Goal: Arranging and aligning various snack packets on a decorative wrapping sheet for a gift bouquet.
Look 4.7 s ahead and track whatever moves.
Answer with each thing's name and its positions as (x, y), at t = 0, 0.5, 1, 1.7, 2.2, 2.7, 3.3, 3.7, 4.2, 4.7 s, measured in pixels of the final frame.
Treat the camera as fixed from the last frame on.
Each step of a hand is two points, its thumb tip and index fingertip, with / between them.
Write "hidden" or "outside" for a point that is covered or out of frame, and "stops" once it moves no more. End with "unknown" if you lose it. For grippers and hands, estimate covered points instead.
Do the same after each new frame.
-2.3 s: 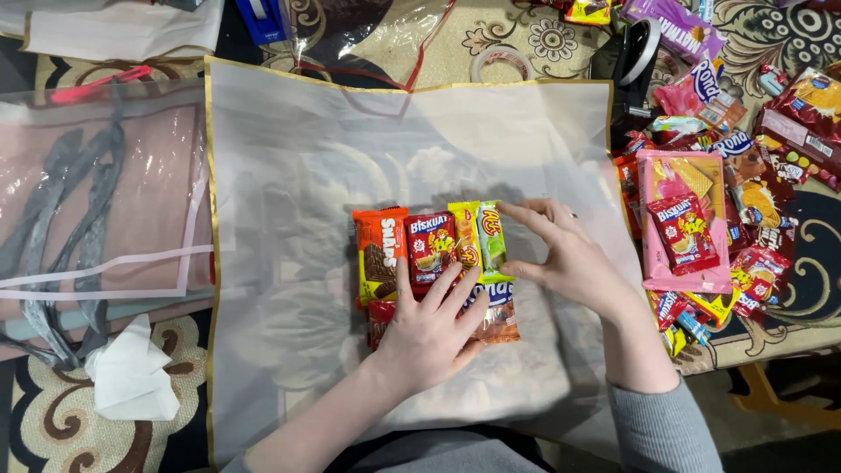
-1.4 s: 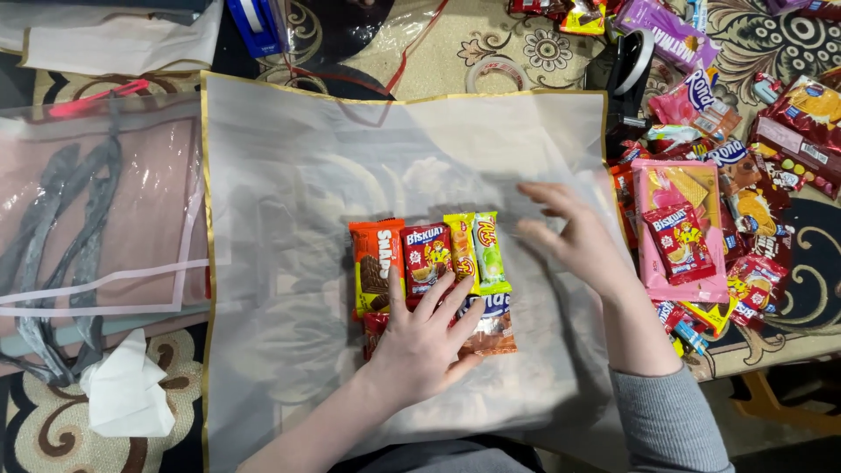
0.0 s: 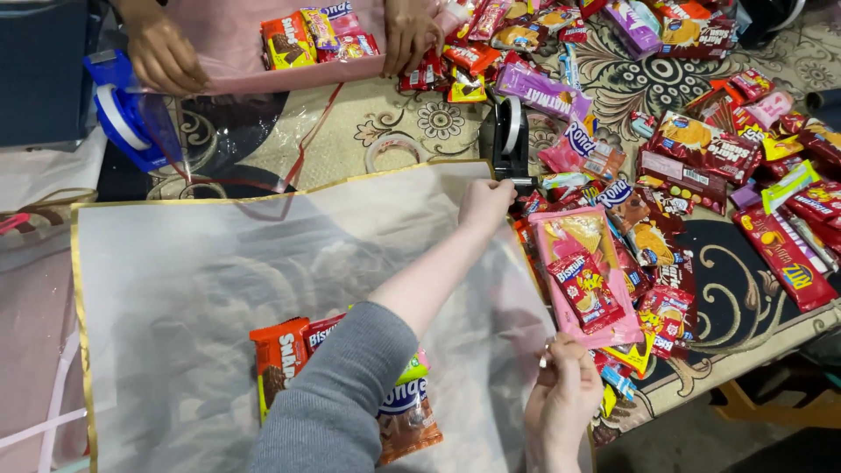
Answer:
long strip of clear tape: (528, 273) (513, 269) (513, 272) (426, 322) (396, 293) (394, 302) (391, 304) (387, 349) (400, 390) (406, 397)
left hand: (507, 186)/(518, 197) (513, 192)/(512, 207) (507, 202)/(513, 209) (371, 274)/(369, 278) (375, 299)/(373, 295) (379, 296)/(369, 294) (374, 293)/(362, 291) (407, 422)/(369, 348) (410, 427)/(368, 333) (413, 422)/(366, 332)
right hand: (553, 346)/(556, 363) (518, 347)/(518, 360) (517, 350)/(518, 363) (481, 379)/(483, 388) (415, 295)/(423, 303) (398, 310)/(405, 315) (401, 320)/(409, 327) (423, 369)/(434, 381) (435, 455)/outside outside

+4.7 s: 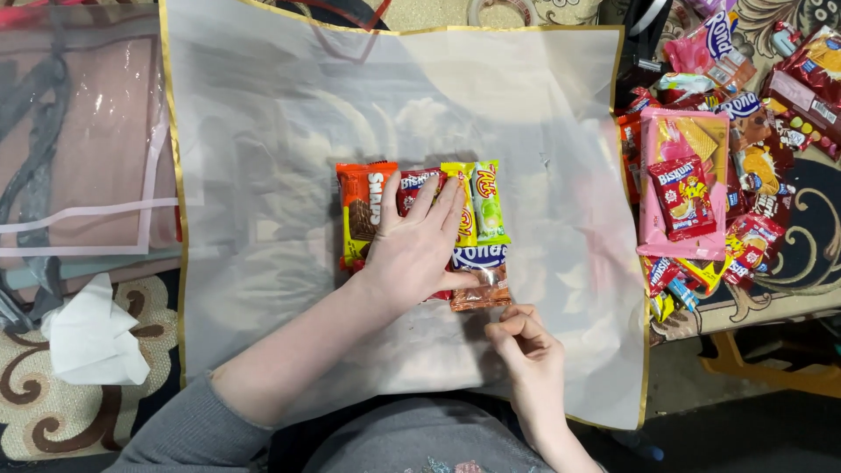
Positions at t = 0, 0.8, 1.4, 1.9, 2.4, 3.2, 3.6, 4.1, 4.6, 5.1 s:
left hand: (486, 285)/(460, 186) (482, 286)/(460, 186) (482, 295)/(463, 188) (476, 306)/(463, 195) (479, 306)/(463, 196) (480, 307)/(464, 193) (461, 264)/(464, 191) (460, 264)/(460, 192) (466, 262)/(460, 188) (465, 258)/(459, 185)
right hand: (490, 329)/(496, 343) (474, 309)/(480, 317) (478, 298)/(487, 302) (474, 290)/(485, 250) (466, 293)/(485, 242) (477, 304)/(506, 255) (469, 297)/(474, 246) (478, 282)/(490, 214) (500, 204)/(501, 157) (486, 169)/(477, 145)

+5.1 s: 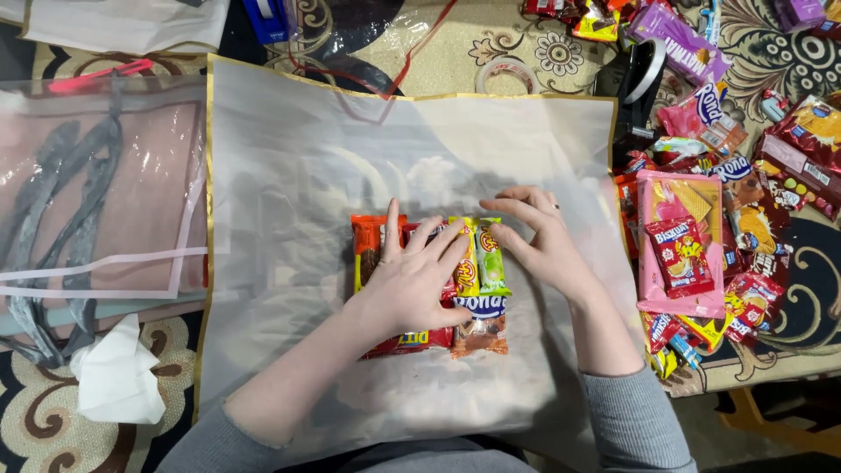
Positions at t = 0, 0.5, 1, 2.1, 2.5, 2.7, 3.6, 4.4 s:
left hand: (469, 312)/(464, 242) (465, 309)/(466, 240) (464, 305)/(466, 238) (465, 306)/(464, 236) (470, 308)/(465, 237) (478, 305)/(461, 243) (474, 258)/(466, 230) (476, 260)/(467, 231)
right hand: (489, 228)/(481, 206) (462, 215)/(471, 209) (460, 225)/(466, 201) (480, 202)/(480, 235) (489, 196)/(462, 218) (533, 211)/(510, 205) (474, 364)/(481, 369) (476, 386)/(479, 394)

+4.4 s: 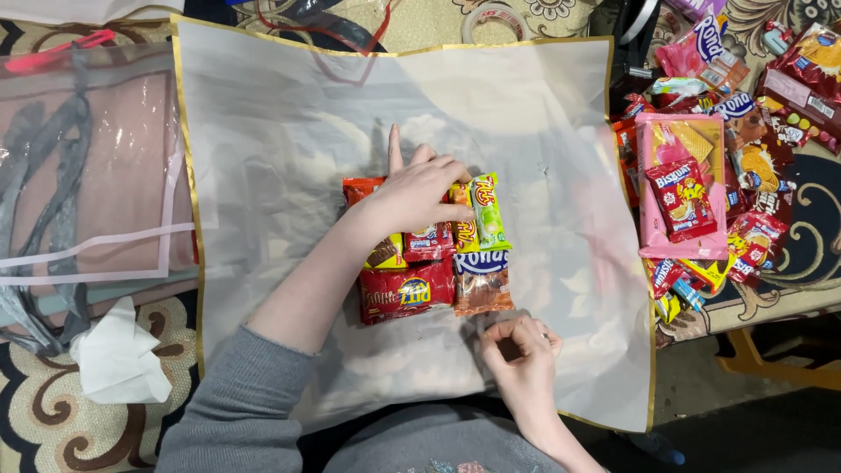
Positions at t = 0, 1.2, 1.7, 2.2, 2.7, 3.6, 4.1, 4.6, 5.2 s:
left hand: (477, 214)/(466, 187) (477, 218)/(464, 188) (476, 219)/(464, 189) (475, 219)/(463, 186) (477, 218)/(468, 184) (479, 212)/(479, 178) (399, 172)/(408, 137) (379, 286)/(378, 219) (360, 271)/(382, 236)
right hand: (485, 341)/(489, 349) (499, 346)/(488, 340) (494, 326)/(495, 321) (478, 307)/(491, 311) (480, 295)/(487, 267) (471, 310)/(486, 260) (557, 274)/(543, 211) (495, 281)/(500, 224) (381, 324)/(373, 278)

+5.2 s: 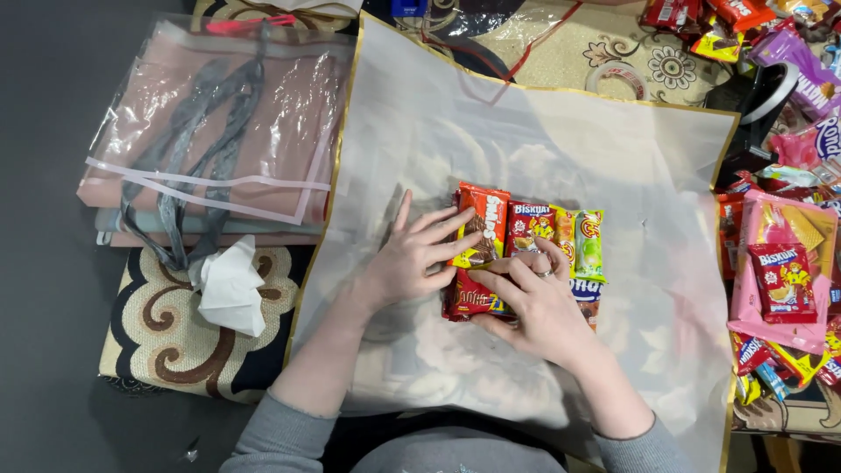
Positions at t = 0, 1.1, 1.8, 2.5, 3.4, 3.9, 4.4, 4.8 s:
left hand: (451, 267)/(486, 238) (433, 282)/(433, 287) (441, 290)/(446, 297) (426, 243)/(438, 242) (481, 308)/(484, 284) (479, 218)/(489, 189) (464, 195)/(475, 177) (480, 216)/(471, 193)
right hand: (466, 319)/(473, 273) (468, 313)/(467, 271) (465, 312)/(461, 276) (469, 314)/(465, 274) (648, 272)/(637, 249) (584, 245)/(596, 198) (613, 227)/(606, 197) (602, 223)/(596, 199)

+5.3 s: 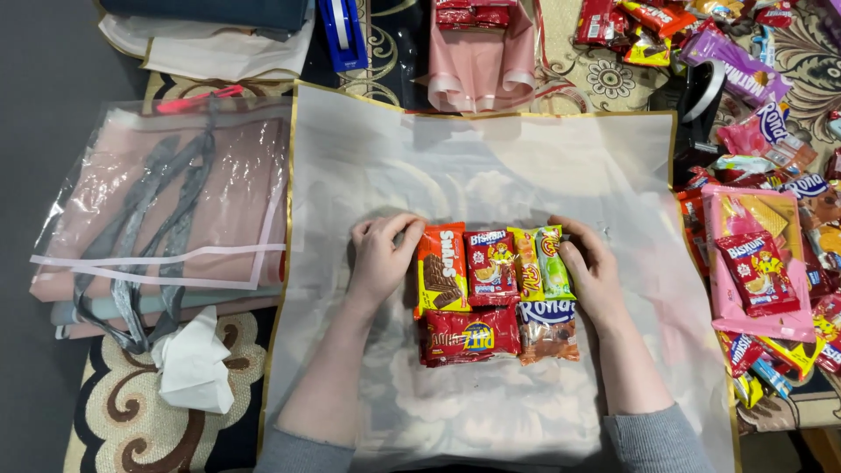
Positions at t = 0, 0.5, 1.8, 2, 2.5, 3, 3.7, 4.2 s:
short piece of clear tape: hidden hidden hidden hidden (705, 129) (711, 126) (689, 165) (591, 169)
left hand: (421, 223)/(425, 223) (421, 220)/(419, 231) (426, 232)/(418, 239) (425, 233)/(417, 241) (420, 236)/(416, 248) (420, 237)/(415, 249) (421, 237)/(416, 249) (420, 238)/(422, 243)
right hand: (564, 242)/(555, 218) (496, 202)/(484, 205) (453, 218)/(464, 232) (510, 167)/(507, 165) (711, 130)/(708, 143) (712, 128)/(715, 133) (692, 169)/(686, 181) (591, 161)/(591, 169)

